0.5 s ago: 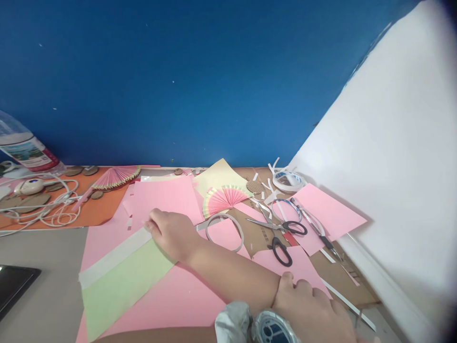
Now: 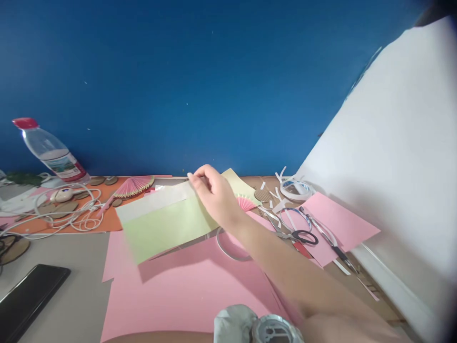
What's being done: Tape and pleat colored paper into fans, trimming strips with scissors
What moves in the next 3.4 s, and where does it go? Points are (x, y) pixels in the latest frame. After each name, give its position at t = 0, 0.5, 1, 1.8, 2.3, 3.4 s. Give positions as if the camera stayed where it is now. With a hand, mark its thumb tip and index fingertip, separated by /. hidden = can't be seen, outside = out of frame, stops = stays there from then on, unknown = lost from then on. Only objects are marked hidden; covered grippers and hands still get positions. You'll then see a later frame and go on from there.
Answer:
green paper sheet with white border: (166, 222) (253, 248) (200, 269) (194, 294) (201, 289) (265, 190)
thin white tape roll: (234, 244) (234, 244) (234, 244) (243, 230) (287, 208) (292, 212)
right hand: (193, 175)/(197, 187) (253, 212)/(255, 223) (234, 260)/(232, 249) (253, 233)/(252, 243) (287, 208)/(292, 215) (282, 204)/(276, 209)

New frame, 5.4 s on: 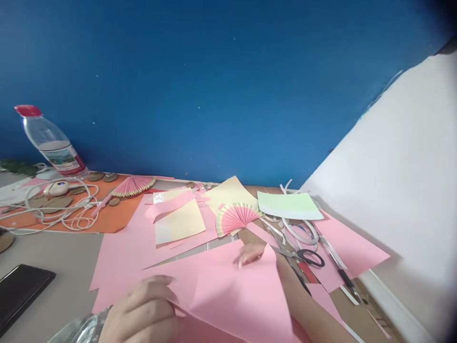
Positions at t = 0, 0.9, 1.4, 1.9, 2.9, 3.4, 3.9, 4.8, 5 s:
square pink paper sheet: (232, 293) (210, 278) (207, 273) (221, 275) (214, 256) (215, 258) (200, 275) (216, 303) (216, 303)
right hand: (245, 261)/(242, 260) (244, 259)/(238, 253) (244, 259)/(248, 274) (252, 267)/(246, 267) (241, 275)/(231, 252) (237, 267)/(233, 250) unknown

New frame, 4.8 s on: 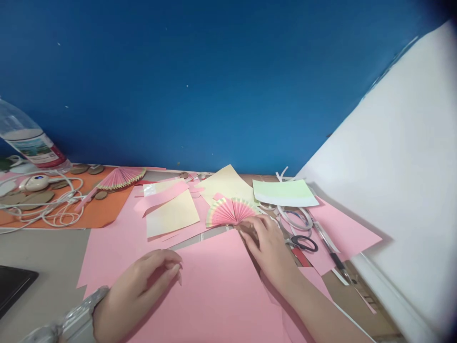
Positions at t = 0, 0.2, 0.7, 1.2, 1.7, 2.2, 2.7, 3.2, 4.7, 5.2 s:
pleated pink bow-shaped fan with green edges: (233, 212) (233, 212) (238, 217) (239, 219) (237, 225) (199, 277) (184, 277) (191, 310) (203, 336) (204, 334)
left hand: (178, 267)/(181, 269) (182, 264)/(183, 265) (178, 266)/(180, 274) (176, 267)/(180, 266) (178, 265)/(181, 271) (185, 273)/(193, 269) (166, 245)/(171, 251) (181, 271)/(193, 255) (185, 283)/(191, 257) (177, 269)/(186, 253)
right hand: (245, 231)/(242, 225) (247, 229)/(239, 221) (245, 227)/(242, 228) (256, 226)/(251, 211) (249, 232)/(251, 234) (226, 286)/(212, 283) (212, 292)/(215, 301) (187, 304)/(184, 281) (206, 311)/(211, 306) (207, 315)/(217, 315)

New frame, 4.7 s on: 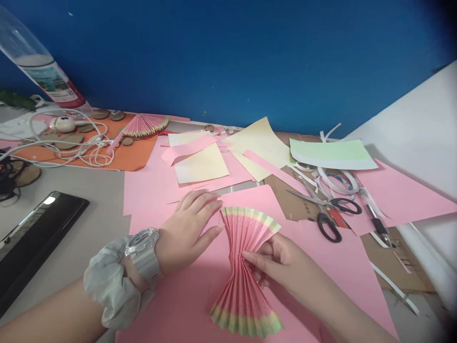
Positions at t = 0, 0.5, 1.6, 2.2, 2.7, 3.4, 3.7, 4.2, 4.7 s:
pleated pink bow-shaped fan with green edges: (241, 264) (242, 263) (231, 260) (242, 263) (247, 258) (248, 255) (248, 259) (250, 256) (252, 256)
left hand: (221, 224)/(224, 204) (212, 211)/(220, 200) (230, 224)/(238, 215) (235, 275)/(241, 217) (234, 301)/(244, 226) (234, 268)/(241, 247) (240, 281)/(246, 249) (239, 276)/(245, 252) (238, 275)/(250, 253)
right hand: (243, 247)/(244, 245) (243, 250)/(251, 251) (254, 237)/(253, 242) (272, 225)/(276, 238) (277, 224)/(279, 230) (272, 270)/(261, 282) (270, 273)/(258, 280) (267, 258)/(262, 267) (267, 256)/(270, 272)

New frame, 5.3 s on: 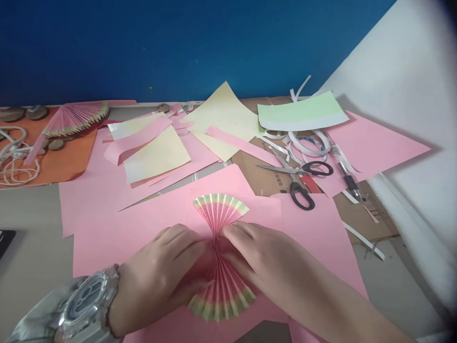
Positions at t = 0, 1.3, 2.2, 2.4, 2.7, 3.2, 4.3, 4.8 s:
square pink paper sheet: (233, 255) (233, 255) (233, 255) (233, 255) (233, 255) (233, 255) (233, 255) (217, 234)
pleated pink bow-shaped fan with green edges: (218, 250) (218, 246) (219, 248) (218, 247) (218, 247) (218, 245) (290, 160) (280, 156)
left hand: (209, 273)/(208, 255) (204, 264)/(215, 249) (206, 263)/(216, 247) (204, 266)/(217, 248) (204, 266)/(216, 249) (204, 267)/(218, 244) (193, 233)/(186, 205) (186, 219)/(176, 186)
right hand: (234, 246)/(236, 260) (235, 249)/(231, 250) (231, 251)/(231, 252) (231, 251)/(231, 252) (232, 250)/(231, 250) (232, 247)/(226, 248) (292, 173)/(293, 177) (258, 199)/(271, 212)

